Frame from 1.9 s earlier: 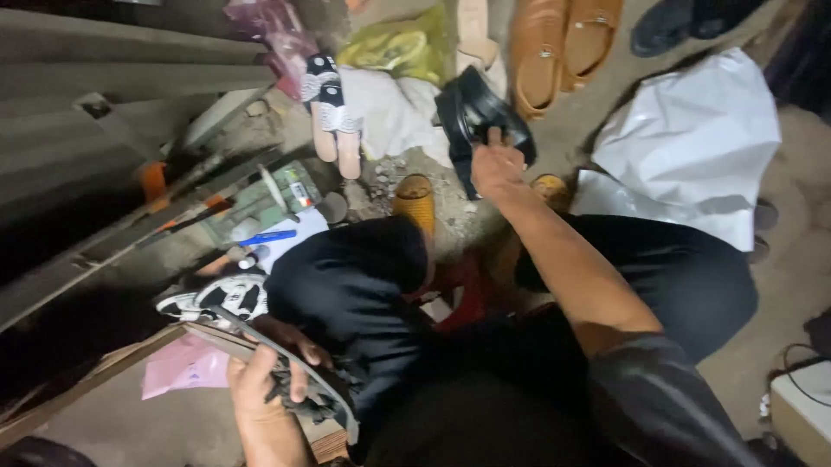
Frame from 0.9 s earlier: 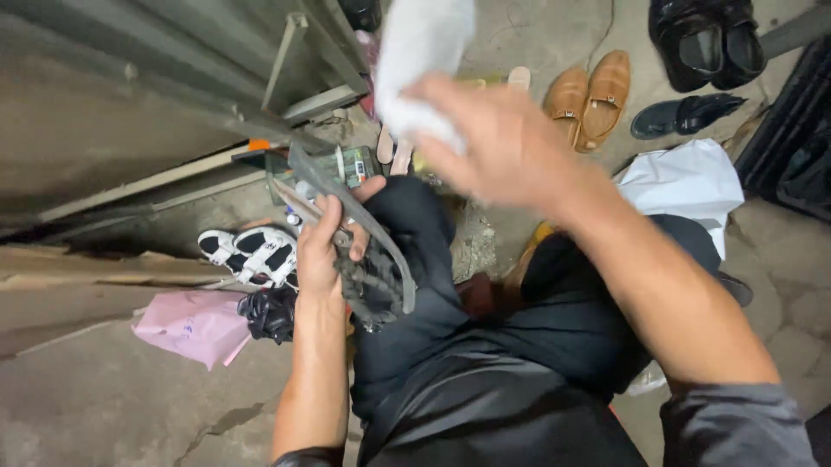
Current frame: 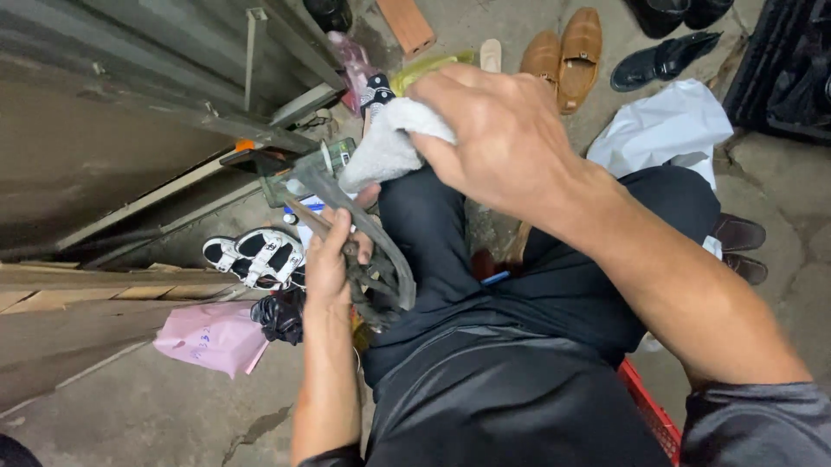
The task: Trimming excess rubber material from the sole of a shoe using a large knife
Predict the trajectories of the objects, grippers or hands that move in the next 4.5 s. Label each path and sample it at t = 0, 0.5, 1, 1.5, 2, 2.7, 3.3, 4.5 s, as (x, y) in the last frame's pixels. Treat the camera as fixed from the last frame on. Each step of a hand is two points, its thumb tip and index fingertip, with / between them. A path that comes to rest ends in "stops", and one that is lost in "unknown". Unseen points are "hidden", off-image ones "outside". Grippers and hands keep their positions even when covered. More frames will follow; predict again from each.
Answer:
white towel: (390, 140) (395, 148) (400, 155) stops
long dark rubber strip: (366, 227) (330, 150) (324, 263) (448, 197) (453, 195) (446, 179) (330, 118) (327, 107)
black sandal with clear heel: (480, 125) (480, 125) (480, 125) (480, 125) (480, 125) (480, 125) (480, 125) (508, 80)
bunch of metal hand tools: (357, 270) (320, 202) (311, 313) (399, 196) (339, 256) (358, 247) hidden hidden
left hand: (347, 212)/(342, 224) (306, 133)/(306, 158) (314, 254)/(322, 268) (400, 185)/(414, 175) (338, 263)/(331, 258) (356, 236)/(346, 226) (353, 122)/(355, 101) (343, 99)/(389, 128)

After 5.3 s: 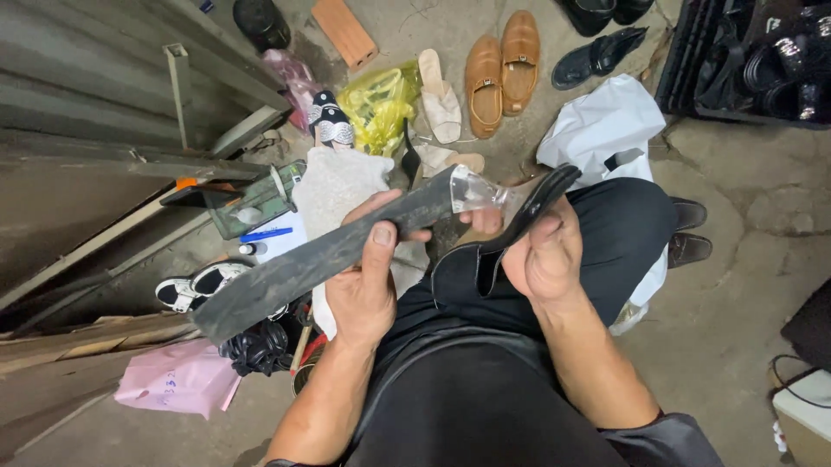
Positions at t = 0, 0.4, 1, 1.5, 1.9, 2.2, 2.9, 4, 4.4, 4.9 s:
long dark rubber strip: (327, 257) (338, 270) (374, 144) (395, 133) (437, 219) (438, 226) (437, 219) (438, 236) (444, 219) (445, 225)
black sandal with clear heel: (506, 233) (516, 254) (502, 228) (425, 213) (396, 240) (393, 250) (389, 247) (384, 247) (386, 258) (388, 247)
left hand: (384, 226)/(394, 197) (405, 241)/(412, 206) (424, 232)/(410, 198) (438, 244)/(380, 174) (378, 208)/(403, 228) (360, 208)/(430, 226) (364, 196)/(418, 212) (357, 214)/(398, 198) (361, 210)/(401, 193) (362, 226)/(375, 170)
right hand: (558, 221)/(508, 223) (575, 253)/(532, 235) (511, 242)/(517, 203) (461, 245)/(450, 208) (445, 229)/(453, 186) (454, 228)/(453, 192) (444, 223)/(434, 181) (439, 258)/(435, 209) (447, 227)/(442, 185) (450, 232)/(450, 184)

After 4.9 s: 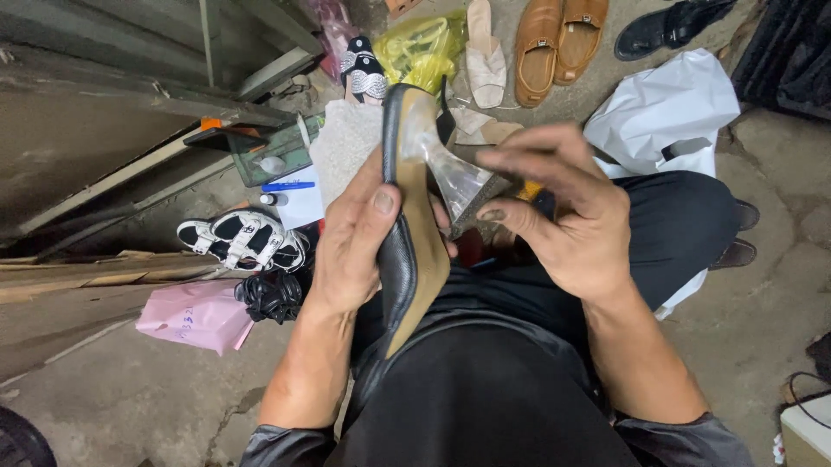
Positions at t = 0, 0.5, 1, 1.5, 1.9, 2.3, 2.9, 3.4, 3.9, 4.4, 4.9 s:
long dark rubber strip: (483, 201) (442, 71) (434, 49) (445, 41) (429, 48) (469, 76) (572, 103) (576, 103) (658, 122) (574, 109) (464, 201)
black sandal with clear heel: (415, 218) (435, 183) (453, 234) (460, 222) (445, 227) (444, 219) (440, 205) (457, 209) (481, 252) (460, 224) (391, 217)
left hand: (391, 192)/(411, 128) (451, 243)/(402, 166) (468, 271)/(485, 269) (483, 273)/(503, 267) (451, 269)/(475, 264) (448, 254)/(436, 215) (462, 247)/(410, 173) (476, 259)/(444, 203) (511, 285)/(531, 290) (469, 258)/(440, 194) (406, 259)/(387, 157)
right hand: (488, 210)/(496, 155) (503, 203)/(523, 145) (523, 200)/(516, 165) (547, 187)/(516, 172) (519, 189)/(508, 170) (515, 202)/(508, 173) (501, 221)/(524, 176) (505, 212)/(526, 164) (514, 231)/(546, 166) (529, 185)/(521, 175) (489, 246)/(486, 236)

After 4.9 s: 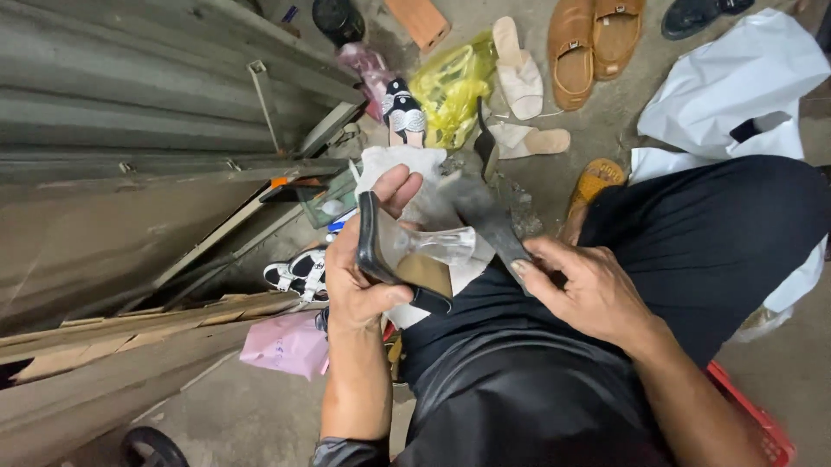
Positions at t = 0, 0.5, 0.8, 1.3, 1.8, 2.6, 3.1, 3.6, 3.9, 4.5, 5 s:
long dark rubber strip: (491, 223) (506, 284) (546, 257) (547, 165) (563, 156) (580, 196) (548, 267) (525, 245) (536, 258) (548, 275) (558, 284)
black sandal with clear heel: (405, 253) (405, 235) (444, 237) (440, 253) (429, 258) (416, 252) (451, 243) (489, 271) (494, 279) (454, 242) (449, 232)
left hand: (422, 290)/(397, 199) (377, 214)/(390, 192) (413, 196)/(431, 191) (416, 205)/(458, 205) (397, 221)/(449, 213) (417, 258)/(406, 209) (481, 281)/(428, 215) (500, 297)/(475, 269) (498, 299)/(483, 275) (488, 281)/(439, 211) (477, 262)/(436, 195)
right hand: (521, 265)/(519, 255) (602, 241)/(529, 241) (518, 252)/(509, 187) (530, 193)/(525, 201) (545, 179)/(543, 196) (598, 158)/(593, 118) (512, 242)/(509, 206) (519, 233)/(515, 213) (520, 240)/(521, 216) (526, 234)/(500, 218) (554, 229)/(508, 188)

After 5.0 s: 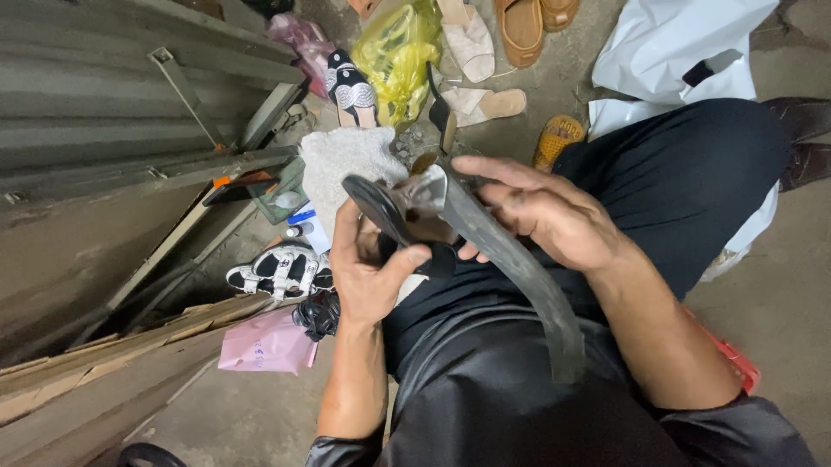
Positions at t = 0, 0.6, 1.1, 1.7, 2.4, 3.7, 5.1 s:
long dark rubber strip: (519, 266) (585, 93) (521, 104) (476, 109) (488, 114) (519, 110) (516, 104)
black sandal with clear heel: (400, 223) (425, 230) (434, 226) (421, 223) (422, 235) (432, 224) (438, 215)
left hand: (433, 252)/(380, 184) (448, 244)/(410, 185) (461, 247)/(418, 185) (452, 256)/(400, 183) (456, 270)/(423, 218) (485, 267)/(444, 203) (491, 254)/(447, 188)
right hand: (509, 207)/(457, 167) (514, 175)/(469, 169) (499, 185)/(475, 177) (479, 215)/(472, 159) (464, 226)/(490, 164) (491, 213)/(510, 170) (492, 199)/(507, 165)

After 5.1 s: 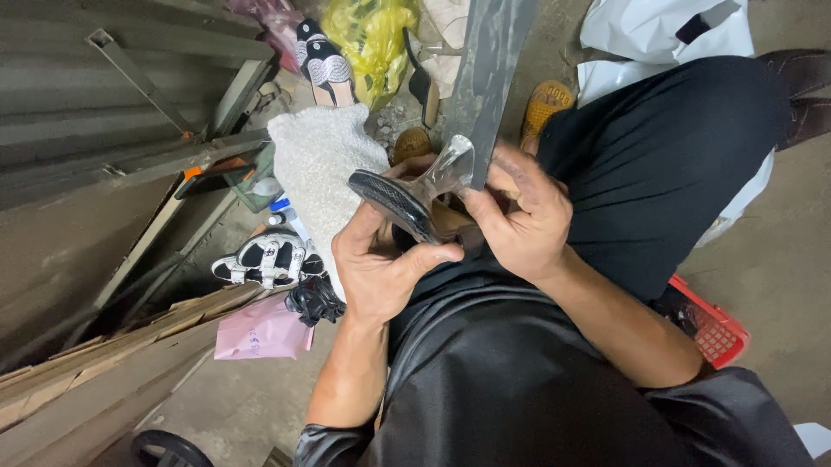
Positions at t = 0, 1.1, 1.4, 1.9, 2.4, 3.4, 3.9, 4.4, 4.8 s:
long dark rubber strip: (491, 78) (460, 77) (459, 81) (503, 64) (428, 88) (492, 102) (510, 121) (487, 145) hidden
black sandal with clear heel: (409, 208) (409, 211) (413, 223) (518, 212) (502, 244) (521, 213) (534, 202) (502, 210) (497, 225)
left hand: (468, 247)/(417, 178) (468, 247)/(422, 182) (474, 252)/(420, 192) (479, 276)/(449, 205) (447, 232)/(433, 198) (235, 253)/(248, 254) (329, 276)/(334, 274) (326, 287)/(330, 286) (345, 348)/(350, 345)
right hand: (470, 184)/(484, 147) (459, 185)/(475, 144) (480, 231)/(473, 153) (524, 252)/(511, 144) (543, 258)/(476, 183) (526, 244)/(527, 136) (547, 224)/(557, 123) (523, 216)/(526, 193) (520, 222)/(515, 186)

